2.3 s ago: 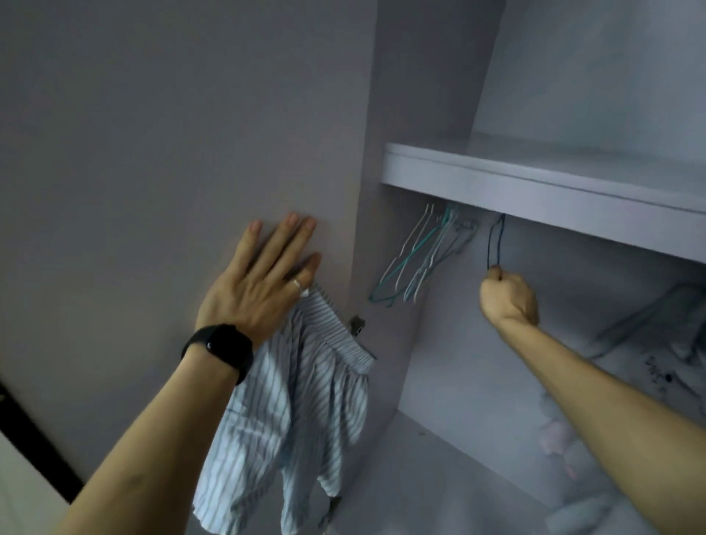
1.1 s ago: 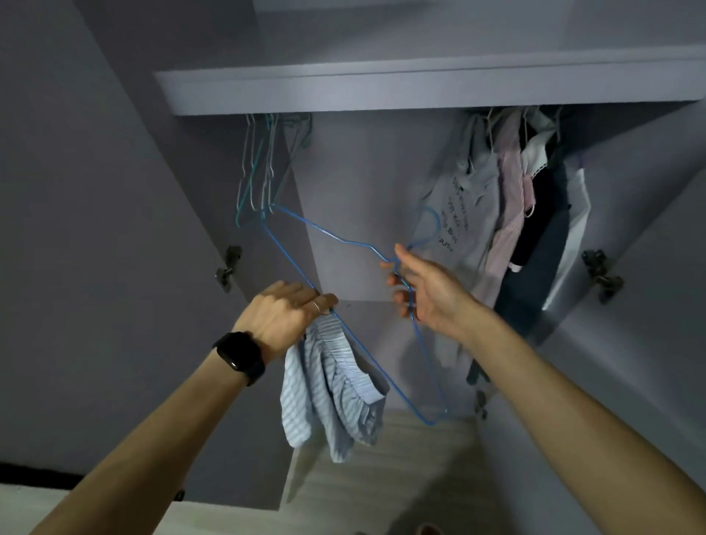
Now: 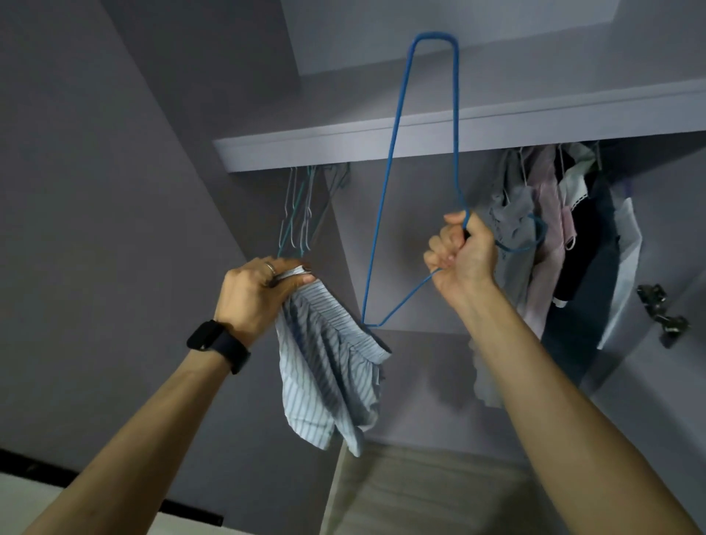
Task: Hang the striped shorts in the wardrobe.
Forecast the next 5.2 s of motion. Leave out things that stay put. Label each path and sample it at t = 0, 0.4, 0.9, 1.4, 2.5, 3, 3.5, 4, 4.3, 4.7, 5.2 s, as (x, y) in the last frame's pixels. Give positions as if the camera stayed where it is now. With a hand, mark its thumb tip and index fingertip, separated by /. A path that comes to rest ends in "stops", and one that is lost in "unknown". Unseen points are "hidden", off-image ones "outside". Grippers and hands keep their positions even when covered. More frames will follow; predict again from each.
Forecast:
blue and white striped shorts: (329, 364) (328, 358) (339, 345) (403, 351) (358, 386) (371, 375) (414, 403) (458, 282) (458, 276) (455, 233) (476, 246)
blue wire hanger: (425, 204) (359, 252) (400, 289) (366, 280) (364, 296) (380, 314) (410, 292) (458, 197) (472, 194) (483, 171) (492, 170)
left hand: (308, 276)/(306, 269) (315, 257)/(313, 249) (261, 262)/(261, 261) (335, 294)/(322, 275) (358, 274)/(359, 287) (373, 287)/(378, 297) (379, 260)/(371, 226) (408, 163)/(391, 124) (413, 155)/(395, 117) (406, 165)/(391, 125) (405, 172)/(388, 133)
right hand: (442, 220)/(463, 239) (390, 261)/(393, 273) (409, 282)/(413, 304) (350, 245)/(379, 266) (417, 309)/(415, 324) (429, 348)/(420, 336) (461, 330)/(475, 340) (472, 239)/(481, 246) (473, 232)/(482, 237) (476, 200)/(486, 199) (497, 209)/(516, 201)

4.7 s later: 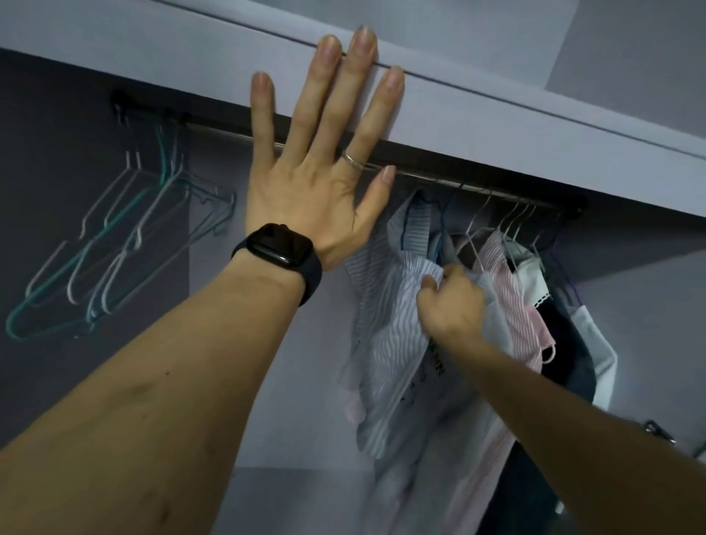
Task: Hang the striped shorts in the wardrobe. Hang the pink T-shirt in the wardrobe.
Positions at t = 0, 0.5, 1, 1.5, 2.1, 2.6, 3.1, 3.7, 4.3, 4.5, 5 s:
blue and white striped shorts: (395, 320) (455, 311) hidden hidden hidden hidden hidden hidden hidden hidden hidden
left hand: (386, 161)/(386, 65) (374, 182)/(372, 85) (407, 234)/(387, 139) outside/(504, 456) outside unknown
right hand: (432, 275)/(440, 278) (461, 292)/(477, 287) (597, 374)/(593, 349) outside unknown

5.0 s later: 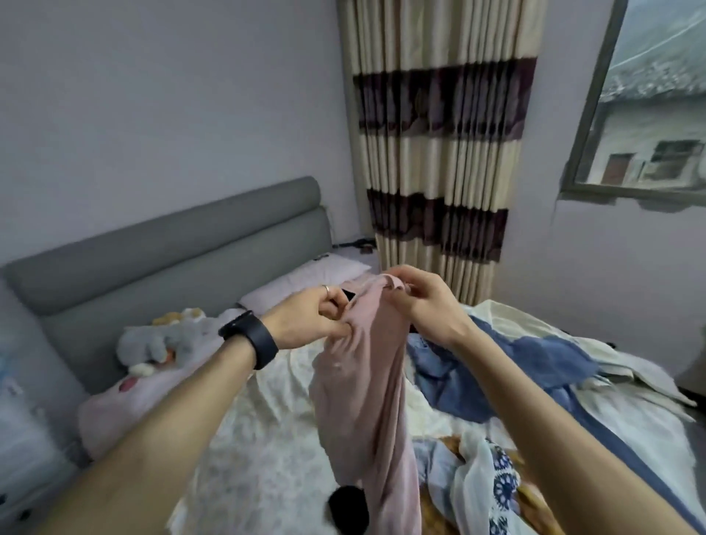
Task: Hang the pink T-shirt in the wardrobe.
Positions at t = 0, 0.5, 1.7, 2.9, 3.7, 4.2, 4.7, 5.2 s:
pink T-shirt with red logo: (366, 397) (271, 445) hidden hidden hidden hidden hidden hidden
left hand: (351, 336)/(344, 316) (238, 352)/(216, 342) unknown
right hand: (386, 292)/(375, 286) (232, 323)/(236, 354) unknown

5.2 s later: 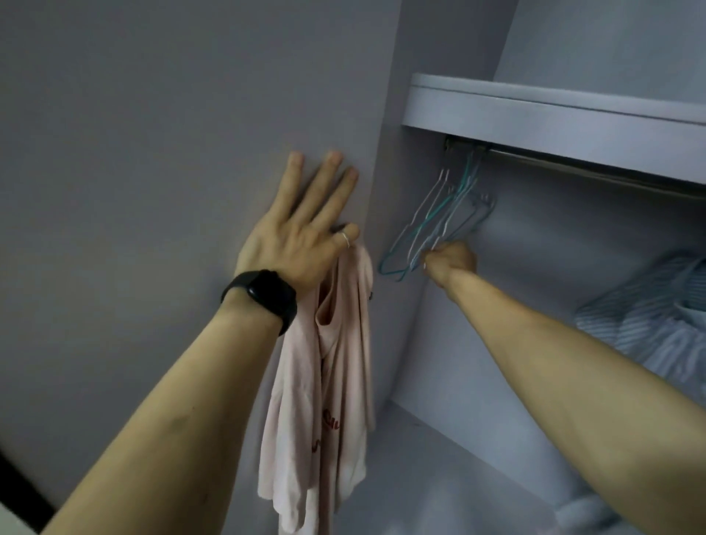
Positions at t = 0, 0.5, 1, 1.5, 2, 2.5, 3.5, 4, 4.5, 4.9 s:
pink T-shirt with red logo: (322, 392) (328, 393) (358, 417) outside outside outside outside (610, 503) outside (654, 415)
white notched hanger: (452, 221) (503, 214) (548, 328) (671, 369) outside outside outside outside outside outside
left hand: (340, 241)/(351, 218) (337, 252)/(332, 249) (319, 283)/(342, 272) (448, 401)/(474, 381) (560, 461)/(588, 479) (644, 395)/(626, 400) (430, 332)/(417, 348) (688, 261)/(671, 286) outside (616, 73)/(618, 98)
right hand: (422, 253)/(426, 262) (504, 230)/(494, 255) (568, 392)/(621, 471) outside outside/(704, 456) (650, 435)/(654, 438) outside outside outside outside

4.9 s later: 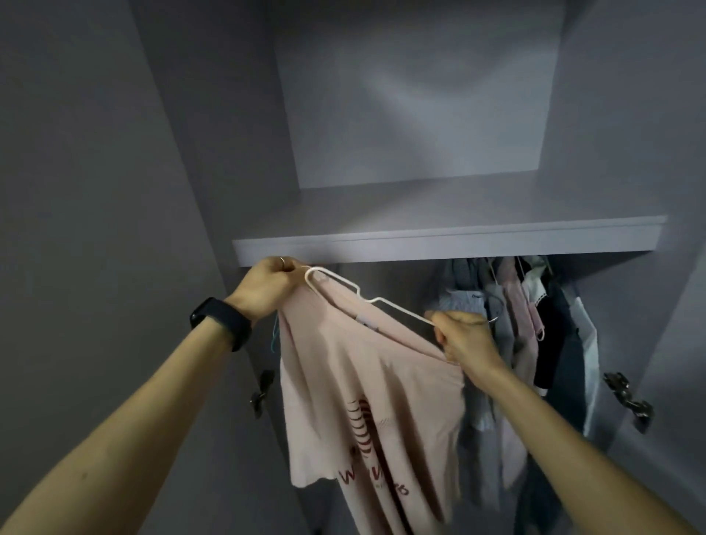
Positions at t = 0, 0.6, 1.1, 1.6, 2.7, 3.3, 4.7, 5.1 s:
pink T-shirt with red logo: (370, 408) (409, 433) (386, 439) (359, 479) (375, 486) (418, 491) (431, 355) (449, 333)
white notched hanger: (408, 325) (407, 317) (396, 321) (370, 354) (379, 388) (401, 379) (457, 279) (453, 277)
left hand: (310, 271)/(314, 281) (381, 303)/(370, 302) (397, 307)/(385, 328) (377, 330)/(367, 348) (382, 364)/(372, 381) (357, 339)/(338, 295) (369, 282)/(358, 252) (370, 289)/(355, 249)
right hand: (428, 317)/(437, 337) (388, 286)/(409, 312) (437, 334)/(433, 331) (436, 386)/(440, 375) (434, 403)/(430, 398) (451, 414)/(454, 424) (458, 296)/(467, 296) (450, 309)/(457, 295)

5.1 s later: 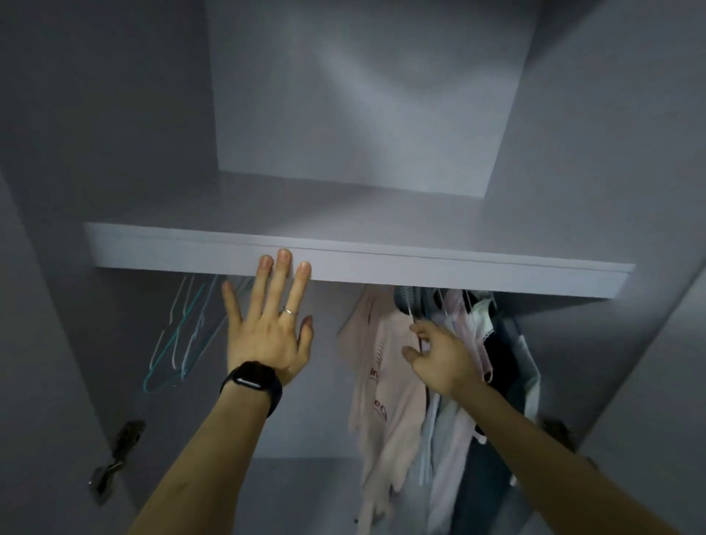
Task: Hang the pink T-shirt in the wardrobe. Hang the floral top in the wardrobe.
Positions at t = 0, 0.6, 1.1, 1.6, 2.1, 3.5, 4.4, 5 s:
left hand: (307, 316)/(295, 259) (444, 473)/(442, 398) outside unknown
right hand: (405, 350)/(412, 332) (574, 519)/(560, 495) outside unknown

